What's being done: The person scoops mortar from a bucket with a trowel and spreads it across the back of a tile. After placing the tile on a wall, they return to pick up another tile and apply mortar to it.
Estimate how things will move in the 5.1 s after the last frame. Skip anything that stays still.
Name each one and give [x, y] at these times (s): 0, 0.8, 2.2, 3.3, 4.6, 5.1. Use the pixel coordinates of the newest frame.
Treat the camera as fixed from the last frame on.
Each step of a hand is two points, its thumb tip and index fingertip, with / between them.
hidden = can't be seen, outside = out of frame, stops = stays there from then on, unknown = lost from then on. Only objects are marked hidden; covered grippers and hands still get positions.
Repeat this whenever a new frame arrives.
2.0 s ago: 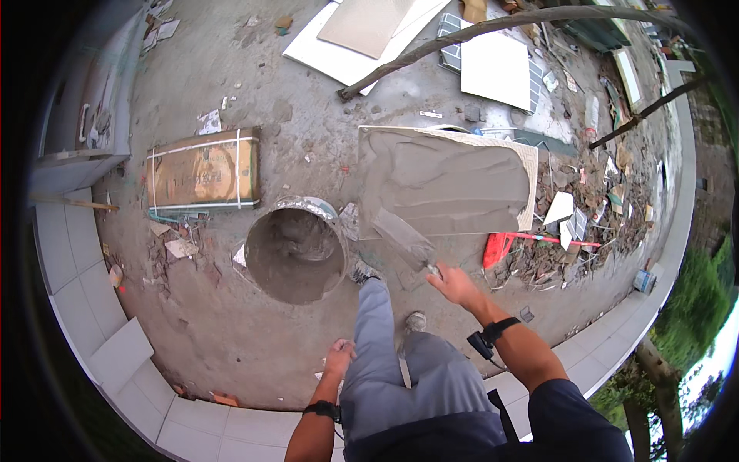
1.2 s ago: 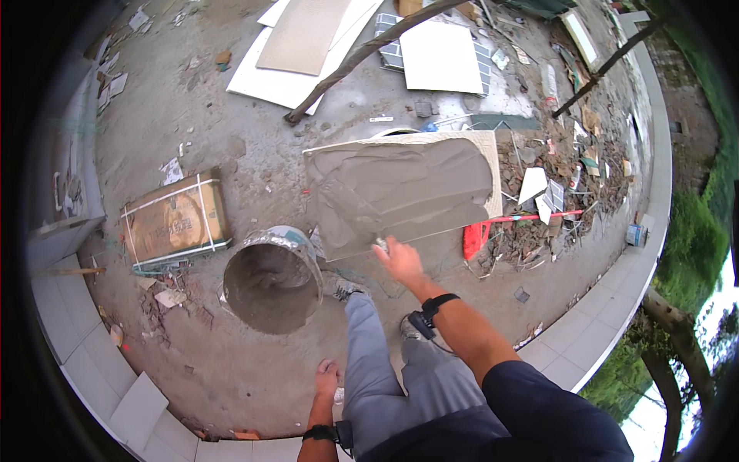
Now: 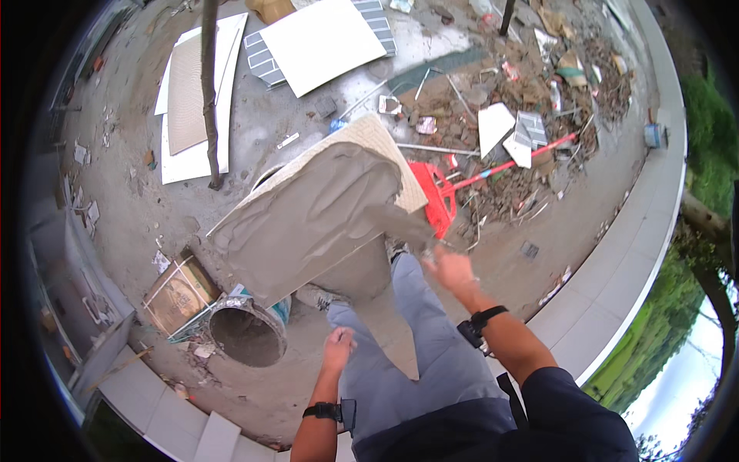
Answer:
red-handled mortar trowel: [410, 232] [456, 218] [395, 151] [408, 141] [347, 160] [354, 192]
left hand: [349, 332]/[352, 333] [345, 336]/[348, 339] [374, 324]/[379, 324] [383, 328]/[387, 329] [331, 353]/[334, 352] [306, 365]/[310, 364]
right hand: [423, 262]/[437, 259] [470, 245]/[478, 244] [425, 154]/[432, 152] [441, 143]/[445, 131] [363, 167]/[372, 182] [367, 213]/[369, 228]

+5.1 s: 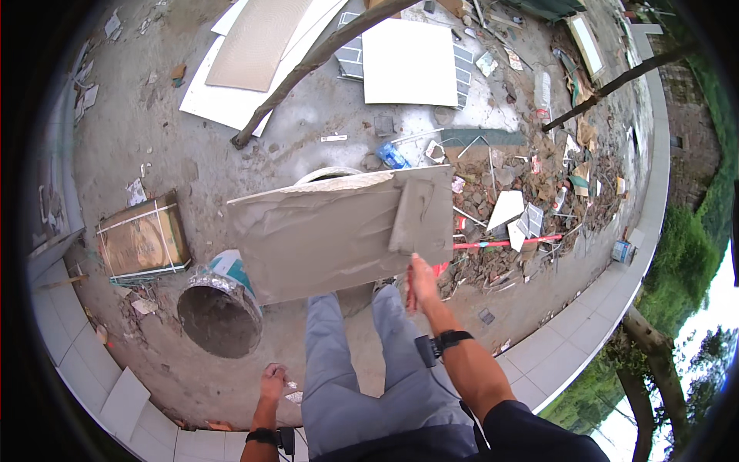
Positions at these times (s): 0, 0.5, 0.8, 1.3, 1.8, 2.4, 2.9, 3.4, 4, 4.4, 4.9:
red-handled mortar trowel: [410, 231] [394, 235] [424, 244] [327, 188] [317, 220] [292, 243] [208, 226] [280, 292] [271, 259] [367, 218] [463, 212]
left hand: [283, 369]/[287, 369] [287, 360]/[290, 363] [287, 363]/[290, 365] [286, 359]/[288, 362] [287, 362]/[290, 364] [293, 359]/[296, 360] [295, 362]/[299, 364] [311, 371]/[316, 373] [323, 372]/[327, 373] [287, 366]/[291, 367] [301, 380]/[305, 382]
right hand: [415, 255]/[410, 268] [393, 263]/[408, 261] [429, 278]/[442, 277] [343, 198]/[346, 218] [329, 241]/[338, 255] [305, 261]/[313, 277] [211, 230]/[225, 243] [310, 312]/[325, 295] [290, 299]/[304, 286] [368, 244]/[380, 243] [468, 237]/[466, 239]

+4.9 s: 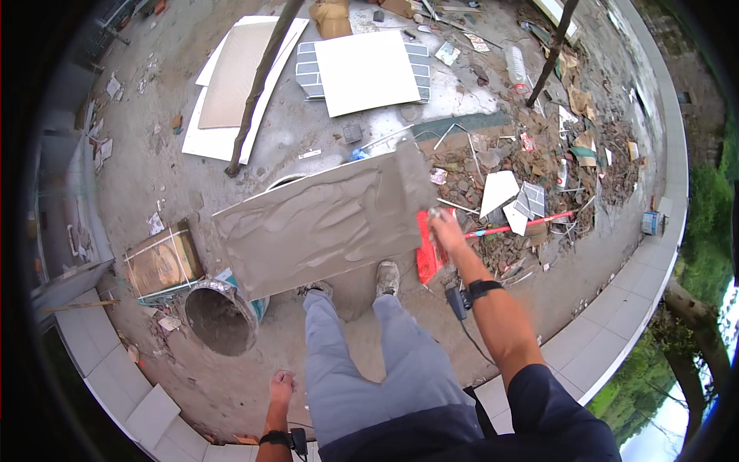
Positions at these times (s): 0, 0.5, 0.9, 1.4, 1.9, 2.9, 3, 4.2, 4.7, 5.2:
red-handled mortar trowel: [420, 191] [430, 197] [423, 203] [434, 218] [435, 239] [410, 256] [407, 259] [263, 369] [256, 368] [256, 368]
left hand: [289, 374]/[293, 375] [329, 386]/[333, 387] [352, 366]/[356, 367] [350, 381]/[353, 382] [356, 369]/[360, 371] [339, 372]/[341, 373] [337, 374]/[340, 375] [319, 411]/[321, 411] [321, 396]/[325, 394] [245, 298]/[240, 296]
right hand: [429, 216]/[431, 219] [447, 216]/[450, 221] [434, 217]/[442, 208] [457, 227]/[460, 225] [456, 255]/[460, 250] [417, 279]/[420, 278] [414, 283]/[417, 282] [271, 377]/[278, 374] [272, 367]/[277, 365] [438, 228]/[447, 226]

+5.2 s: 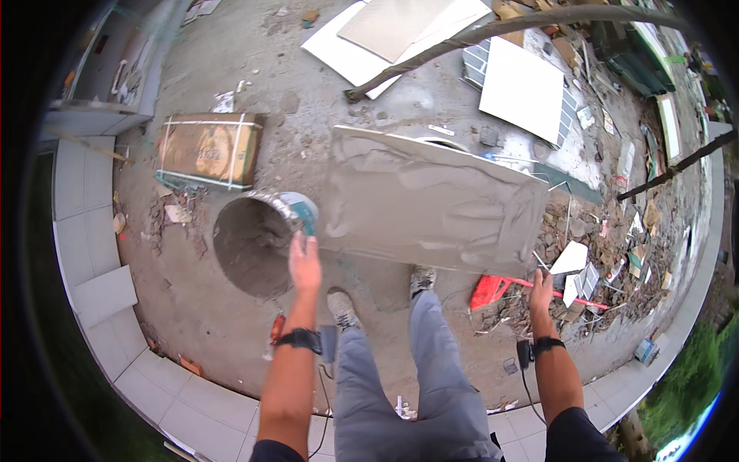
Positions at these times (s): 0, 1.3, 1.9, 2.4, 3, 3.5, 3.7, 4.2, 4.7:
large rectangular mortar-backed tile: [430, 202] [471, 211] [452, 217] [429, 311] [206, 415] [132, 396] [120, 394] [112, 390] [122, 395]
left hand: [313, 240]/[303, 234] [291, 318]/[301, 300] [326, 256]/[343, 244] [294, 359]/[307, 350] [187, 455]/[188, 452] outside/[165, 455] [161, 458]/[155, 452] [151, 443]/[146, 437] [154, 418]/[151, 409]
right hand: [537, 270]/[539, 271] [610, 158]/[595, 157] [616, 148]/[599, 147] [616, 187]/[599, 183] [184, 287]/[205, 266] [69, 295]/[80, 289] [62, 306]/[70, 305] [60, 338]/[66, 336] [91, 388]/[92, 382]

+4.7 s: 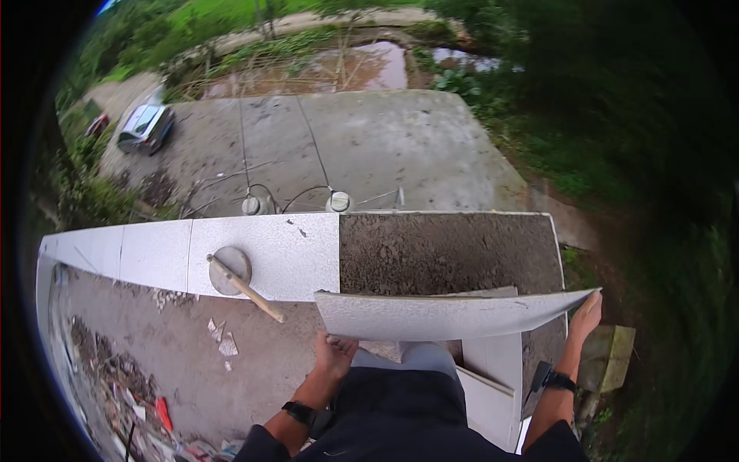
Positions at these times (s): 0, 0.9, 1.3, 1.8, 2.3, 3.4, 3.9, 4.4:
large rectangular mortar-backed tile: [460, 315] [430, 256] [426, 256] [429, 258] [434, 267] [429, 260] [433, 263] [419, 269]
left hand: [326, 327]/[343, 330] [344, 309]/[350, 314] [340, 311]/[345, 316] [337, 312]/[341, 317] [333, 310]/[336, 317] [348, 309]/[348, 312] [353, 304]/[350, 306] [339, 319]/[343, 316]
right hand: [596, 295]/[590, 295] [520, 215]/[519, 222] [513, 216]/[512, 221] [511, 220]/[511, 224] [500, 237]/[505, 239] [495, 267]/[509, 252] [514, 223]/[512, 225] [506, 215]/[508, 225]

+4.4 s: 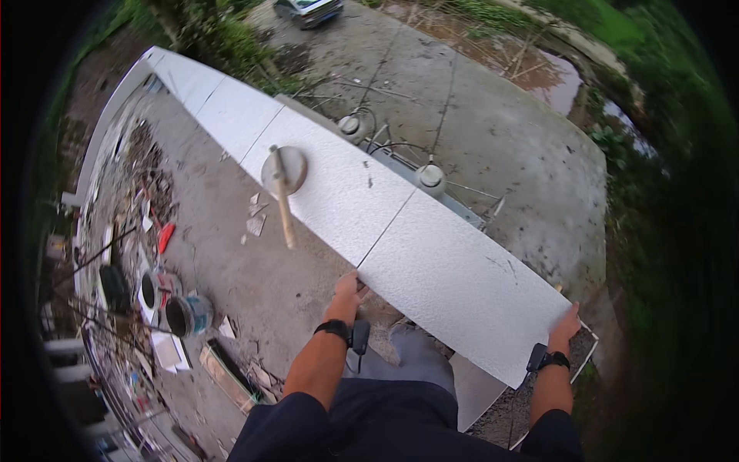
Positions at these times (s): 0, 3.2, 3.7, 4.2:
large rectangular mortar-backed tile: [468, 286] [232, 286] [210, 249] [158, 252]
right hand: [581, 307]/[574, 317] [257, 167]/[257, 169] [201, 143]/[209, 145] [158, 150]/[161, 156]

